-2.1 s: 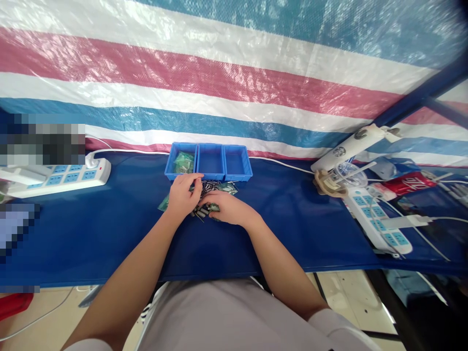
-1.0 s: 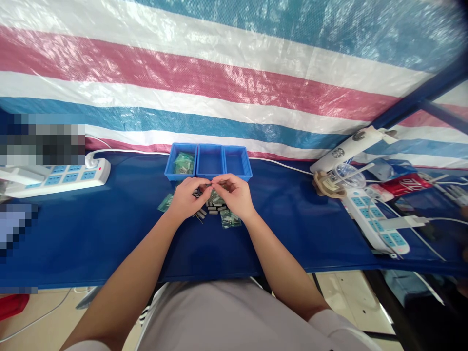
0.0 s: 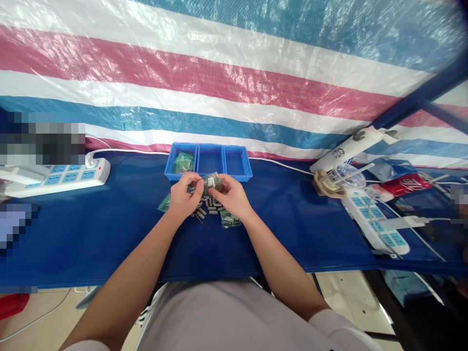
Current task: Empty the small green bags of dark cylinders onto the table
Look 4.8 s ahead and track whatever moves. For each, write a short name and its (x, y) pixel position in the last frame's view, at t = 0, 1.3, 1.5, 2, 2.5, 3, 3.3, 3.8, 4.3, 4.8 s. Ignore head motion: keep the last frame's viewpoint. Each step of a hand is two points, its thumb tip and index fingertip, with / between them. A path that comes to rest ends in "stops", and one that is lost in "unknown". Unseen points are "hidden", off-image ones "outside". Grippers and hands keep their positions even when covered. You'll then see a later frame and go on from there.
left hand: (202, 182)/(200, 180) (205, 183)/(201, 186) (205, 183)/(201, 186) (204, 183)/(200, 187) (205, 184)/(201, 187) (206, 184)/(202, 188) (207, 185)/(204, 188) stops
right hand: (209, 190)/(210, 181) (215, 182)/(218, 177) (215, 182)/(217, 177) (214, 184)/(215, 180) (210, 189)/(209, 185) (210, 190)/(208, 187) (210, 191)/(208, 189) (210, 193)/(208, 192) (210, 194)/(209, 194) (210, 195)/(209, 196)

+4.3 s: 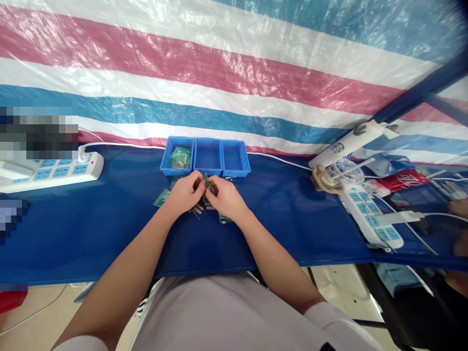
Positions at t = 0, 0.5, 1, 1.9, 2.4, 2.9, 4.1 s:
right hand: (207, 189)/(206, 189) (207, 190)/(206, 191) (207, 191)/(207, 192) (207, 193)/(207, 193) (207, 194)/(207, 192) (206, 194)/(206, 192) (213, 176)/(214, 180)

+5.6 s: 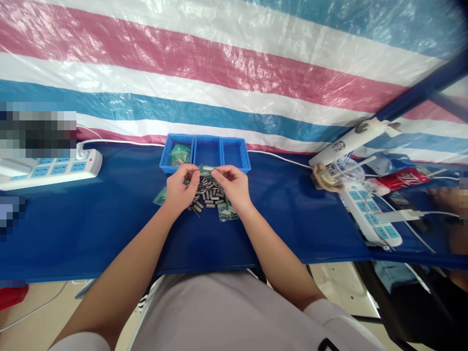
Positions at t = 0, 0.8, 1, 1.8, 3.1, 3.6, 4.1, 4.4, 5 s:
small translucent green bag: (206, 171) (208, 169) (207, 171) (207, 173) (209, 174) (209, 175) (209, 176) (209, 177) (206, 181)
left hand: (198, 173)/(198, 171) (200, 174)/(199, 171) (200, 174)/(200, 171) (200, 175)/(201, 173) (203, 178)/(204, 176) (203, 178)/(204, 176) (204, 179)/(205, 178) (206, 182)/(207, 180) (205, 185)/(201, 187)
right hand: (212, 171)/(216, 172) (213, 172)/(218, 167) (212, 172)/(216, 169) (212, 171)/(214, 173) (213, 171)/(215, 176) (213, 171)/(215, 176) (211, 172)/(214, 177) (209, 175)/(211, 179) (205, 181)/(206, 182)

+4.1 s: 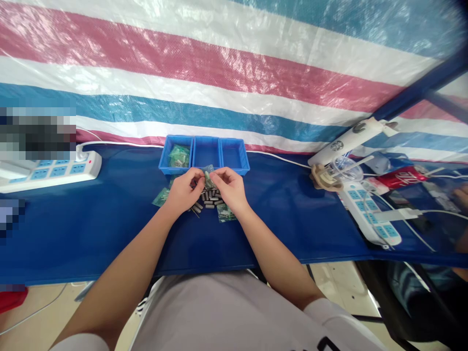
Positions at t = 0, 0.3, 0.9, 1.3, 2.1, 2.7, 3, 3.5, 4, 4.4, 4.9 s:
small translucent green bag: (208, 176) (208, 178) (205, 182) (203, 183) stops
left hand: (203, 179)/(204, 179) (205, 182)/(206, 181) (204, 185)/(200, 188) (203, 188)/(204, 188) (200, 191)/(206, 189) (199, 192)/(207, 188) stops
right hand: (210, 173)/(213, 178) (208, 176)/(210, 179) (204, 182)/(205, 183) (203, 186)/(202, 186) (202, 190)/(202, 190) (201, 191)/(203, 190) stops

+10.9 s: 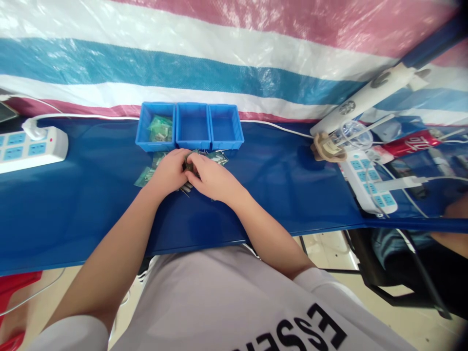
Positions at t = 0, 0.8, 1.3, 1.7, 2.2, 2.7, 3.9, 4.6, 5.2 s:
small translucent green bag: (187, 163) (189, 162) (196, 149) (191, 143) stops
left hand: (186, 171)/(194, 164) (185, 170)/(192, 165) (189, 154)/(192, 150) (183, 147)/(182, 149) (180, 144)/(181, 144) (181, 146)/(177, 138) (182, 148)/(176, 136) (178, 146)/(182, 141) (180, 145)/(179, 140)
right hand: (189, 173)/(188, 169) (189, 170)/(188, 168) (200, 156)/(202, 156) (200, 149)/(202, 147) (201, 141)/(201, 143) (199, 144)/(205, 138) (198, 145)/(204, 139) (201, 144)/(197, 141) (197, 143)/(202, 141)

